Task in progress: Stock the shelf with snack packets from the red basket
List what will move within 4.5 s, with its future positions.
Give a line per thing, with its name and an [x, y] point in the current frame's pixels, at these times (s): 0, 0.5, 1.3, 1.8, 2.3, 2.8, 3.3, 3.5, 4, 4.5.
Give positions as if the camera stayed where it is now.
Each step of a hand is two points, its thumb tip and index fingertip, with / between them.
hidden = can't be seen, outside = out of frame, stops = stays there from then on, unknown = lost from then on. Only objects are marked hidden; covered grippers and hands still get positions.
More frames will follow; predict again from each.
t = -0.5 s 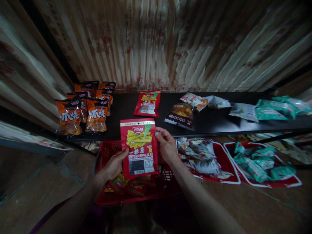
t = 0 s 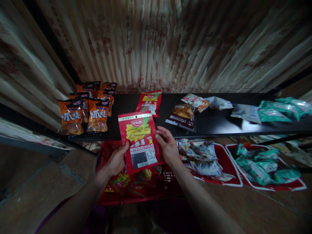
red snack packet: [139, 141] [136, 133] [131, 127] [151, 127] [152, 128] [147, 132] [141, 130] [139, 130] [132, 124] [133, 111]
left hand: [130, 142]/[138, 142] [127, 134]/[138, 135] [121, 129]/[131, 127] [140, 149]/[144, 136] [139, 152]/[148, 140] [138, 153]/[142, 142] [134, 146]/[133, 140] [136, 149]/[133, 141] [129, 140]/[128, 135] [127, 122]/[118, 117]
right hand: [155, 135]/[158, 128] [155, 137]/[156, 130] [156, 141]/[155, 133] [145, 158]/[153, 133] [152, 149]/[148, 137] [154, 144]/[150, 140] [150, 140]/[146, 139] [147, 140]/[143, 139] [143, 138]/[141, 133] [140, 119]/[141, 116]

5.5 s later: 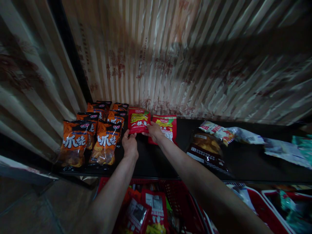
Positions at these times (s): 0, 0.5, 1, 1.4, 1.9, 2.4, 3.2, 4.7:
red snack packet: [165, 129] [165, 129] [165, 129] [165, 129] [165, 129] [166, 132] hidden outside
left hand: [134, 133]/[129, 128] [132, 134]/[129, 129] [134, 135]/[131, 131] [134, 136]/[131, 133] [135, 136]/[132, 134] [142, 145]/[140, 139] [156, 203]/[154, 194] [150, 199]/[150, 198]
right hand: [146, 124]/[147, 122] [145, 124]/[144, 123] [143, 126]/[146, 120] [143, 131]/[143, 127] [144, 131]/[143, 127] [170, 128]/[176, 119] unknown

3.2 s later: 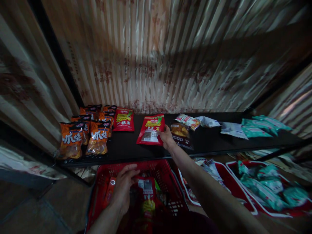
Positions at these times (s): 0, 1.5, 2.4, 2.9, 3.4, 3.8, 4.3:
red snack packet: hidden [144, 184] [152, 184] [152, 178] [144, 167] [139, 158] [141, 163]
left hand: [137, 170]/[136, 166] [132, 168]/[134, 168] [139, 173]/[142, 171] [142, 175]/[142, 176] [134, 165]/[132, 163] [129, 159]/[126, 158] [132, 159]/[129, 159]

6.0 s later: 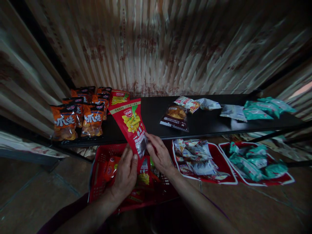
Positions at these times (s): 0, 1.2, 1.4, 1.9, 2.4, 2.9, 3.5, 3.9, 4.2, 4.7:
red snack packet: [133, 128] [128, 149] [126, 150] [125, 148] [126, 147] [130, 141] [130, 140] [131, 138] [134, 135] [135, 133]
left hand: [137, 156]/[140, 147] [112, 135]/[114, 131] [111, 135]/[112, 130] [109, 134]/[110, 131] [108, 133]/[113, 129] [119, 142]/[120, 137] [121, 143]/[122, 140] [120, 142]/[121, 140] [125, 147]/[125, 146] [130, 153]/[128, 149]
right hand: [149, 146]/[145, 134] [142, 159]/[136, 155] [141, 159]/[135, 155] [143, 157]/[137, 156] [144, 154]/[140, 152] [146, 149]/[144, 147] [146, 148]/[142, 146] [146, 147]/[142, 145] [149, 144]/[146, 142] [149, 143]/[146, 140]

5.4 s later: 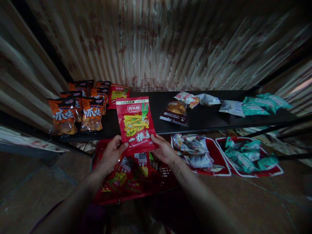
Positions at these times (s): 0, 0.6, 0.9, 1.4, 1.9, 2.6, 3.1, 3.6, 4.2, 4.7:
red snack packet: [136, 125] [134, 124] [135, 125] [137, 125] [137, 129] [130, 107] [122, 96] stops
left hand: [130, 143]/[127, 142] [130, 141]/[126, 140] [131, 143]/[128, 142] [129, 142]/[127, 143] [130, 141]/[128, 144] [118, 118]/[116, 113] [115, 109]/[115, 105] [116, 110]/[115, 103] stops
right hand: [150, 135]/[147, 134] [151, 140]/[147, 135] [153, 137]/[149, 135] [153, 135]/[149, 133] [150, 136]/[147, 134] [138, 111]/[137, 111] [130, 98]/[129, 98] [127, 96]/[126, 97] [128, 97]/[127, 99] [126, 98]/[126, 101]

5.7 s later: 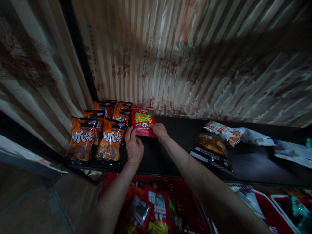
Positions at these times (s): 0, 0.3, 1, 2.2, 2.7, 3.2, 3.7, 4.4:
left hand: [136, 139]/[137, 128] [137, 138]/[134, 128] [138, 137]/[134, 129] [145, 141]/[146, 130] [144, 141]/[144, 129] [143, 140]/[143, 129] stops
right hand: [150, 125]/[150, 128] [151, 124]/[149, 126] [151, 125]/[150, 126] [131, 96]/[128, 98] [128, 94]/[126, 96] [131, 93]/[129, 95] [158, 121]/[155, 119] [136, 115]/[137, 111]

